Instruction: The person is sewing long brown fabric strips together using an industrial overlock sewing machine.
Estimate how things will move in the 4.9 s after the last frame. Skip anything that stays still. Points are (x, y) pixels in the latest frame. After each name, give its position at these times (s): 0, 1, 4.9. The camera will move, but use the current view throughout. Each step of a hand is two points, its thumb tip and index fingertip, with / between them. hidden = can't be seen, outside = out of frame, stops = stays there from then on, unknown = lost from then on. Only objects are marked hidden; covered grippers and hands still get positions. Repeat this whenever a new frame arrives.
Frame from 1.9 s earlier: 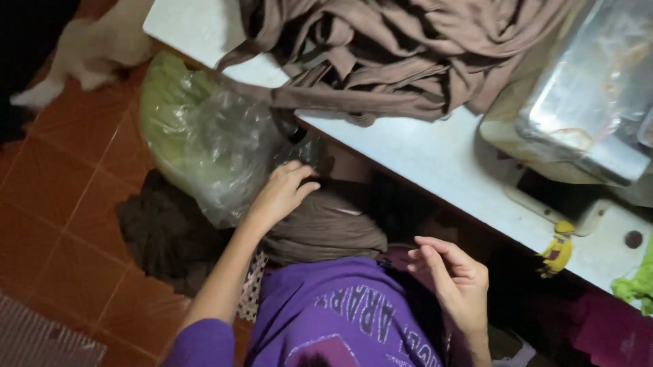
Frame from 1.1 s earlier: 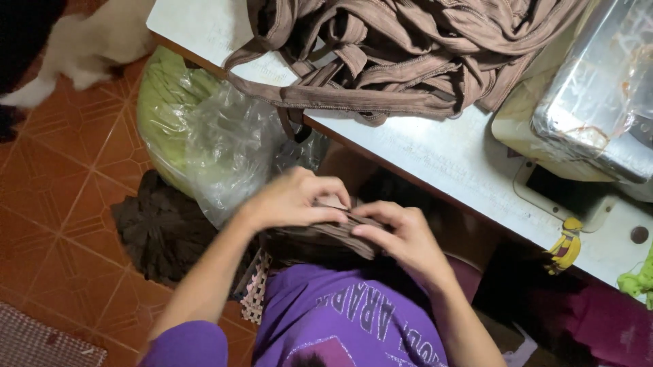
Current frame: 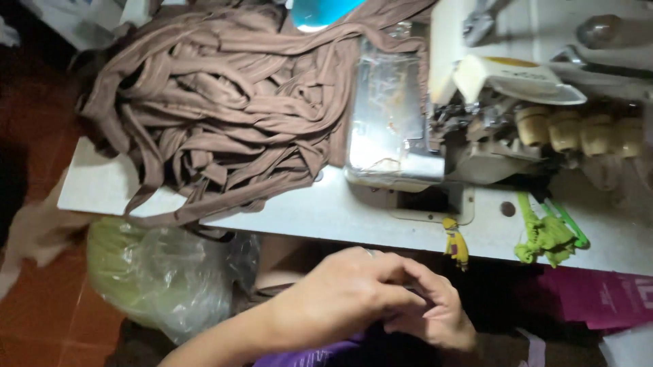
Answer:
left hand: (398, 317)/(414, 313) (406, 136)/(403, 140) (427, 210)/(426, 156)
right hand: (385, 328)/(390, 260) (467, 294)/(469, 254) unknown

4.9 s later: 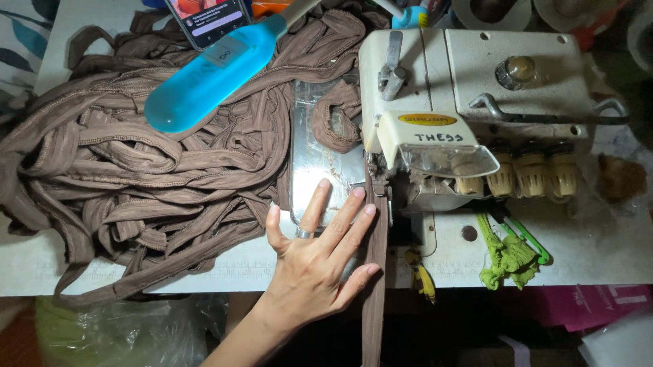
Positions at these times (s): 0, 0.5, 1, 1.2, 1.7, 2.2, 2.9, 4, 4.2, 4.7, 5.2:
brown fabric strip: (374, 280) (376, 251) (378, 221) (379, 204) (377, 170) (342, 102) (328, 103) hidden hidden hidden hidden
left hand: (378, 264)/(370, 207) (350, 259)/(374, 216) (346, 268)/(377, 224) (346, 265)/(379, 223) (367, 267)/(384, 227) (355, 252)/(380, 225) (336, 220)/(347, 198) (223, 355)/(220, 348) (226, 365)/(226, 358) (224, 357)/(224, 357) outside

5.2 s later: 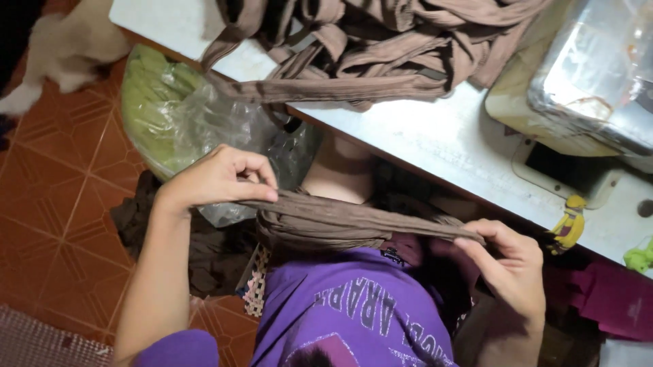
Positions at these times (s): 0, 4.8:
brown fabric strip: (357, 217) (634, 237)
left hand: (276, 199)/(273, 195) outside

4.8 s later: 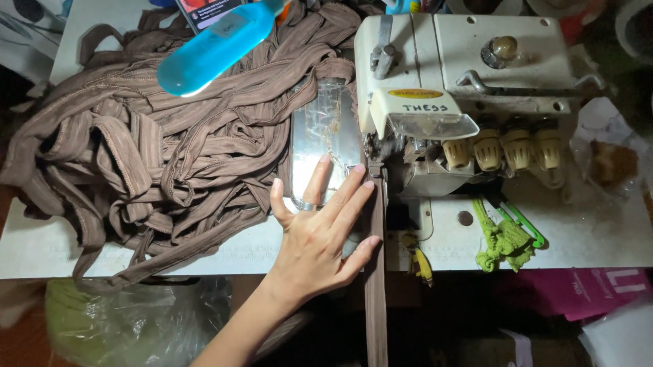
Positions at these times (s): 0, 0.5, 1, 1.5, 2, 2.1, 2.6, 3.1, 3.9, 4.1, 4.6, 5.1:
brown fabric strip: (375, 280) (377, 253) (378, 226) (381, 204) (380, 188) (381, 184) (375, 158) (363, 124) (360, 114) (361, 111) (360, 100) (345, 69)
left hand: (377, 238)/(369, 183) (383, 243)/(372, 186) (382, 243)/(371, 188) (380, 243)/(372, 190) (356, 235)/(370, 193) (351, 242)/(372, 196) (359, 247)/(384, 210) (349, 243)/(375, 210) (342, 211)/(363, 206) (345, 190)/(374, 181) (351, 215)/(375, 194) (375, 217)/(383, 175)

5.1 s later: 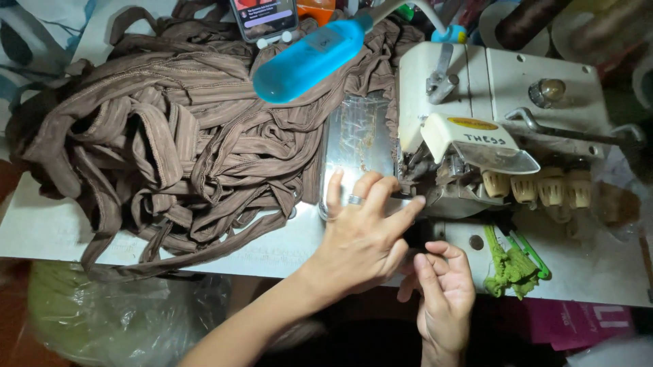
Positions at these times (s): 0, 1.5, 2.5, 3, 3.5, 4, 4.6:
brown fabric strip: (384, 87) (323, 111) stops
brown fabric strip: hidden hidden hidden (259, 342) (263, 349) (273, 338) (275, 323)
left hand: (398, 235)/(412, 195) (256, 270)/(266, 275) (246, 329)/(244, 315) (253, 365)/(247, 351) (268, 350)/(265, 352) (188, 349)/(181, 347) (167, 309)/(172, 299)
right hand: (421, 258)/(429, 248) (393, 250)/(388, 250) (371, 266)/(367, 271) (273, 349)/(271, 337) outside/(260, 330) (356, 334)/(360, 334) (367, 334)/(364, 328)

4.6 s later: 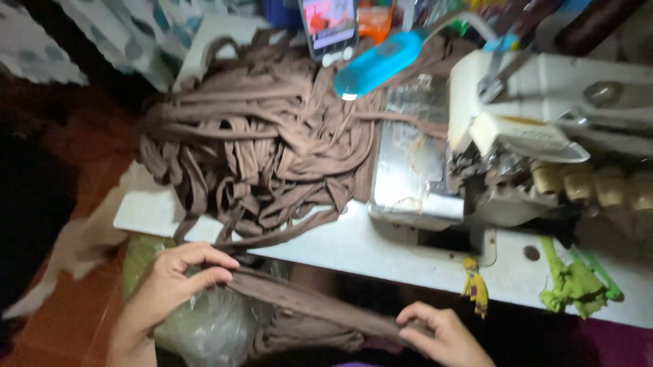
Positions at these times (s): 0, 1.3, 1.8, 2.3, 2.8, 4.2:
brown fabric strip: (316, 304) (426, 233) (401, 262) (391, 286) (432, 255) (419, 265)
left hand: (231, 275)/(235, 267) (419, 159)/(427, 140) (385, 307)/(387, 292) (351, 278)/(384, 239) (420, 164)/(415, 169) (392, 171)/(391, 182)
right hand: (402, 331)/(399, 325) (440, 272)/(439, 252) (425, 300)/(421, 255) (435, 341)/(423, 303) (450, 329)/(458, 283) unknown

